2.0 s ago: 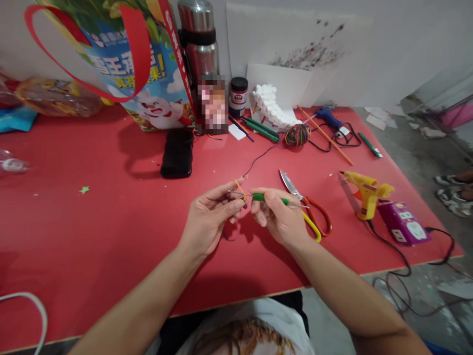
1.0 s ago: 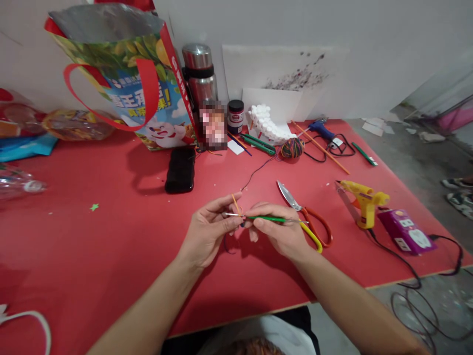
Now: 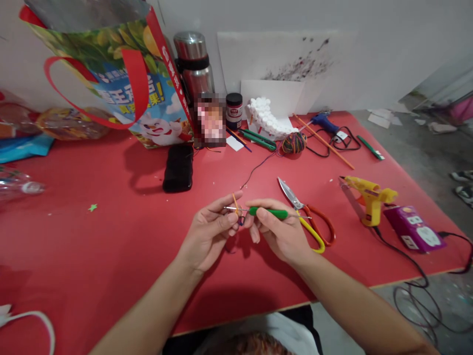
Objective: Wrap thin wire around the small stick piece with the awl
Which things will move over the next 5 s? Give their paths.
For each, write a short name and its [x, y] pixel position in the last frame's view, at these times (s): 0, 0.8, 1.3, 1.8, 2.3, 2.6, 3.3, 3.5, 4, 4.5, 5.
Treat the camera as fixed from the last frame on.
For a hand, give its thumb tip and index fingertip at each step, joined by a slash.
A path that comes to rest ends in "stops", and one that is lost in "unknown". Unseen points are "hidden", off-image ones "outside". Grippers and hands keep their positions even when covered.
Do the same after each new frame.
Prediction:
green-handled awl: [268, 213] [270, 232] [262, 216] [267, 222] [266, 225] [262, 232] [261, 215] [262, 215] [258, 210] stops
short orange stick-like piece: [236, 204] [230, 205] [232, 206] [237, 211] [231, 203] [228, 203] [231, 201] [232, 201] [230, 201] [231, 201] [227, 199]
left hand: [241, 216]/[239, 194] [240, 220]/[233, 192] [239, 218]/[235, 195] [244, 225]/[240, 198] [241, 216]/[231, 188] [239, 214]/[224, 186] [238, 213]/[231, 189] [238, 212]/[233, 191] [241, 215]/[231, 190] [239, 212]/[232, 190] [233, 210]/[228, 189]
right hand: [258, 211]/[247, 205] [250, 234]/[240, 229] [263, 210]/[252, 210] [259, 228]/[250, 220] [251, 225]/[244, 214] [248, 227]/[241, 216] [255, 212]/[246, 209] [254, 212]/[246, 209] [257, 204]/[246, 207] [254, 205]/[245, 209] [252, 214]/[248, 202]

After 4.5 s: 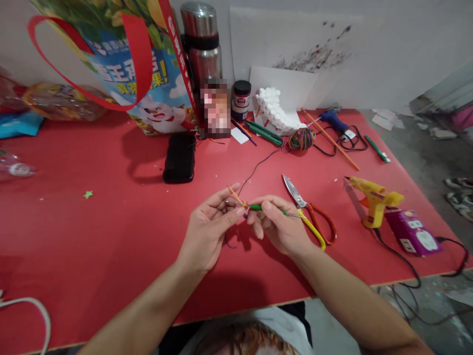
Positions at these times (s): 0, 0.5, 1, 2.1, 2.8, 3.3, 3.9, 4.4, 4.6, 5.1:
green-handled awl: [266, 209] [270, 208] [271, 207] [282, 210] [286, 212] [294, 214] [294, 211] stops
thin multicolored yarn strand: [245, 212] [241, 213] [237, 213] [236, 217] [235, 221] [235, 225] [237, 227] [243, 222] stops
short orange stick-like piece: [237, 196] [233, 195] [231, 194] [233, 196] [236, 201] [239, 205] [242, 207] [240, 201] stops
left hand: [246, 209]/[238, 185] [240, 206]/[234, 184] [237, 205]/[232, 183] [238, 205]/[235, 185] [241, 208]/[240, 190] [244, 212]/[246, 193] [246, 213]/[249, 196] [245, 212]/[243, 190] stops
right hand: [262, 203]/[252, 205] [260, 211]/[255, 199] [265, 210]/[258, 201] [266, 212]/[265, 206] [268, 219]/[266, 213] [273, 223]/[271, 219] [278, 222]/[274, 219] [275, 215]/[273, 212] stops

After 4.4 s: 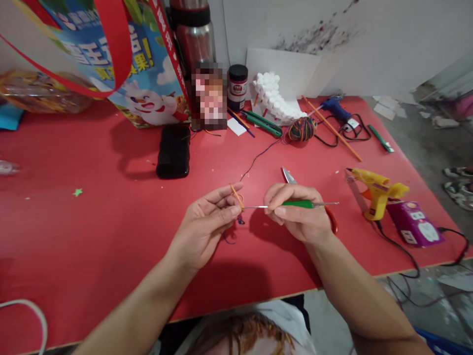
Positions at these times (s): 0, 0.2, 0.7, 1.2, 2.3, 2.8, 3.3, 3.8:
green-handled awl: [296, 204] [296, 204] [297, 204] [296, 204] [274, 201] [277, 198] [277, 198] [272, 197]
thin multicolored yarn strand: [240, 219] [244, 217] [243, 218] [242, 219] [247, 212] [247, 210] [243, 209] [242, 208]
right hand: [274, 211]/[273, 208] [276, 211]/[274, 207] [278, 212]/[274, 209] [275, 212]/[272, 210] [266, 196]/[255, 200] [269, 190]/[257, 195] [271, 191]/[259, 194] [269, 189]/[261, 195]

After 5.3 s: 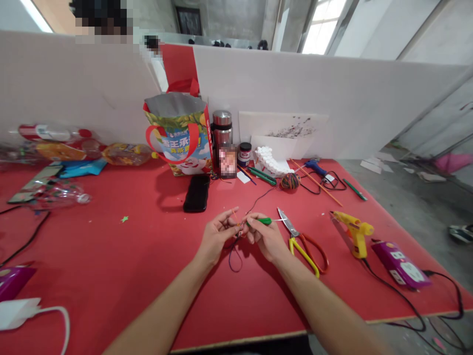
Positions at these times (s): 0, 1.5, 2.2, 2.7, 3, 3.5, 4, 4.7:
green-handled awl: [263, 221] [261, 221] [262, 221] [262, 222] [263, 221] [266, 222] [256, 237] [254, 238]
short orange stick-like piece: [236, 224] [242, 220] [243, 223] [242, 222] [239, 221] [233, 216] stops
left hand: [244, 226]/[239, 208] [242, 233]/[248, 215] [242, 226]/[247, 214] [242, 228]/[245, 212] [242, 228]/[244, 210] [239, 222]/[234, 204] [237, 220]/[230, 203] [237, 220]/[229, 203]
right hand: [248, 219]/[246, 222] [257, 209]/[251, 221] [256, 210]/[251, 221] [256, 211]/[251, 220] [257, 209]/[252, 219] [259, 210]/[252, 219] [243, 230]/[236, 226] [255, 231]/[250, 227]

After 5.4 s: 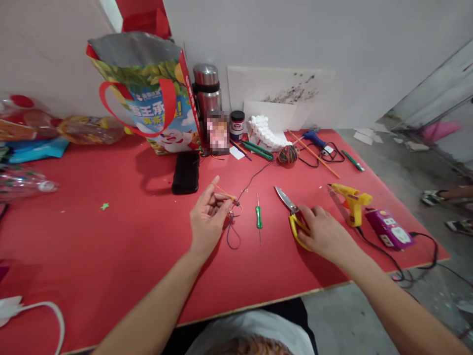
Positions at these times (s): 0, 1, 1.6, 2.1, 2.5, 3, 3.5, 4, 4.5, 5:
scissors with red and yellow handles: [296, 212] [247, 237] [236, 239] [279, 205] [284, 202] [277, 196] stops
thin multicolored yarn strand: [234, 209] [223, 212] [220, 215] [224, 209] stops
short orange stick-like piece: [225, 192] [212, 188] [209, 189] [222, 192] [224, 194] [222, 191] [235, 143] hidden hidden hidden
left hand: [233, 199]/[218, 176] [221, 196]/[202, 174] [220, 196]/[198, 176] [221, 192]/[207, 176] [223, 193]/[213, 179] [222, 191]/[212, 179] [214, 189]/[211, 183] [215, 189]/[214, 185] stops
right hand: [299, 224]/[297, 209] [254, 226]/[236, 241] [242, 223]/[225, 238] [277, 211]/[281, 205] [291, 207]/[292, 207] [220, 192]/[223, 192] [237, 148]/[237, 142] [242, 153]/[238, 151] [234, 146]/[234, 148] [238, 144]/[233, 141]

